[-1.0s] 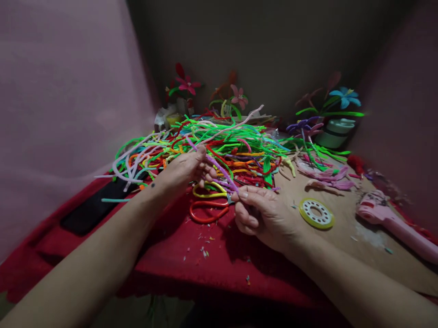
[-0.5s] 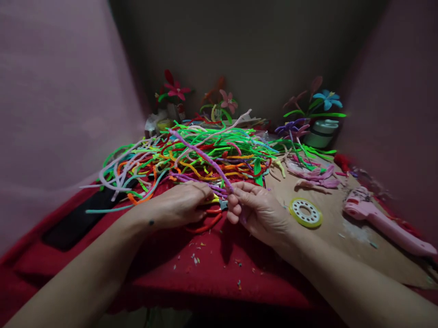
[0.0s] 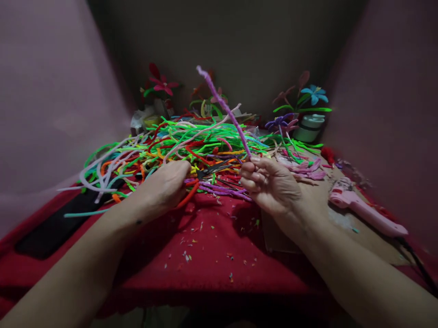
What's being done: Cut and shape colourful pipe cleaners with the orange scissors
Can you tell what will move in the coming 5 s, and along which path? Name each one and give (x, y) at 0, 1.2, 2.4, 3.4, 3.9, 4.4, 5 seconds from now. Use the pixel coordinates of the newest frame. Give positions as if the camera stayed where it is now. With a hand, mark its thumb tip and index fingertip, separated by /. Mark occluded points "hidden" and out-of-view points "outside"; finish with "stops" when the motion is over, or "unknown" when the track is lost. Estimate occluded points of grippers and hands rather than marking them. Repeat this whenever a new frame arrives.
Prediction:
orange and yellow scissors: (197, 178) (206, 175) (198, 201) (204, 217) (203, 195) (199, 179) (207, 179)
purple pipe cleaner: (231, 115) (226, 143) (234, 137) (191, 168) (207, 139) (223, 137) (216, 145)
left hand: (186, 182)/(186, 184) (189, 180)/(193, 185) (190, 201)/(186, 208) (192, 221)/(197, 215) (190, 206)/(201, 201) (192, 185)/(203, 177) (193, 186)/(206, 174)
right hand: (251, 161)/(258, 163) (240, 171)/(240, 169) (246, 166)/(247, 165) (226, 188)/(229, 188) (237, 175)/(237, 174) (244, 167)/(246, 168) (238, 173)/(241, 173)

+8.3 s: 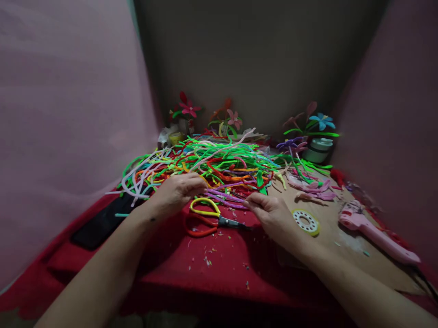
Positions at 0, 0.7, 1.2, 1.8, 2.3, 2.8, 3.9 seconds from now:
left hand: (205, 191)/(205, 195) (202, 189)/(204, 188) (243, 182)/(244, 182) (231, 170)/(233, 160) (227, 161)/(226, 165) (222, 159)/(224, 162) (222, 160)/(223, 163)
right hand: (246, 202)/(247, 212) (260, 188)/(255, 191) (276, 170)/(268, 169) (277, 173)/(267, 172) (271, 169)/(264, 168) (264, 171)/(262, 170) (271, 165)/(263, 161)

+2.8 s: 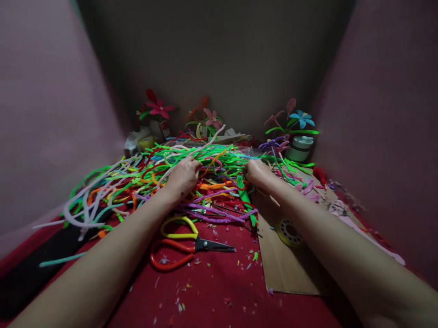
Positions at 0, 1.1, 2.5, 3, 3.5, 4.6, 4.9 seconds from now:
purple pipe cleaner: hidden hidden (255, 180) (238, 182) (199, 200) (195, 223) (233, 309)
left hand: (200, 167)/(203, 170) (200, 168)/(202, 171) (235, 174)/(237, 162) (242, 175)/(248, 153) (175, 181)/(179, 187) (195, 211)/(193, 214) (186, 204)/(178, 217)
right hand: (248, 176)/(245, 175) (254, 170)/(246, 165) (273, 188)/(289, 197) (310, 203)/(318, 210) (241, 223)/(249, 232) (193, 229)/(201, 236) (197, 238)/(190, 249)

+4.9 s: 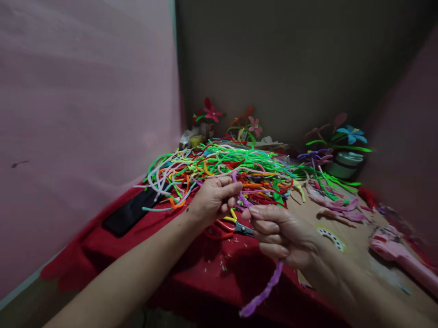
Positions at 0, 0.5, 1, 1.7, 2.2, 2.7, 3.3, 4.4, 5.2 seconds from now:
orange and yellow scissors: (231, 227) (231, 227) (231, 227) (231, 227) (233, 227) (211, 211) (225, 217) (226, 225) hidden
purple pipe cleaner: (279, 266) (280, 257) (279, 267) (286, 270) (300, 267) (322, 253) (322, 257) (319, 254) (317, 266)
left hand: (243, 186)/(234, 195) (251, 193)/(244, 198) (252, 192)/(242, 195) (242, 186)/(240, 197) (223, 219)/(226, 222) (203, 222)/(199, 226) (210, 220)/(209, 226) (215, 235)/(214, 238) unknown
right hand: (250, 212)/(246, 217) (252, 212)/(249, 214) (253, 215)/(249, 219) (260, 217)/(262, 220) (264, 217)/(259, 216) (274, 210)/(279, 214) (274, 217)/(274, 213) (272, 214)/(268, 209) (268, 221)/(254, 201)

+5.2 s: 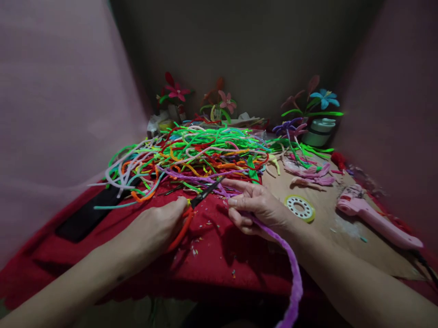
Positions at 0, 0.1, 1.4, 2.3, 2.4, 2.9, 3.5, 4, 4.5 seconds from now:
purple pipe cleaner: (277, 237) (280, 238) (222, 194) (190, 190) (189, 191) (224, 222) (248, 242) (249, 245) (253, 250)
right hand: (228, 201)/(219, 182) (229, 199)/(220, 186) (225, 199)/(219, 206) (210, 221)/(210, 230) (208, 223)/(210, 233) (220, 199)/(200, 213) (230, 191)/(225, 192) (232, 192)/(234, 197) (232, 201)/(244, 207)

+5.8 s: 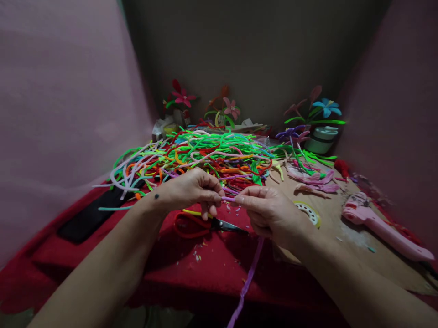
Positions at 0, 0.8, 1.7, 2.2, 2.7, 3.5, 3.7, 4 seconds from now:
purple pipe cleaner: (259, 248) (260, 248) (260, 249) (231, 195) (239, 200) stops
left hand: (229, 201)/(227, 206) (222, 184)/(222, 189) (221, 166)/(224, 175) (203, 148)/(207, 153) (232, 185)/(234, 186) (236, 194)/(235, 195) stops
right hand: (233, 197)/(240, 205) (240, 196)/(237, 200) (236, 197)/(232, 206) (235, 202)/(229, 204) (237, 199)/(228, 200) (236, 202)/(235, 204) (238, 200)/(241, 203) (238, 201)/(242, 203)

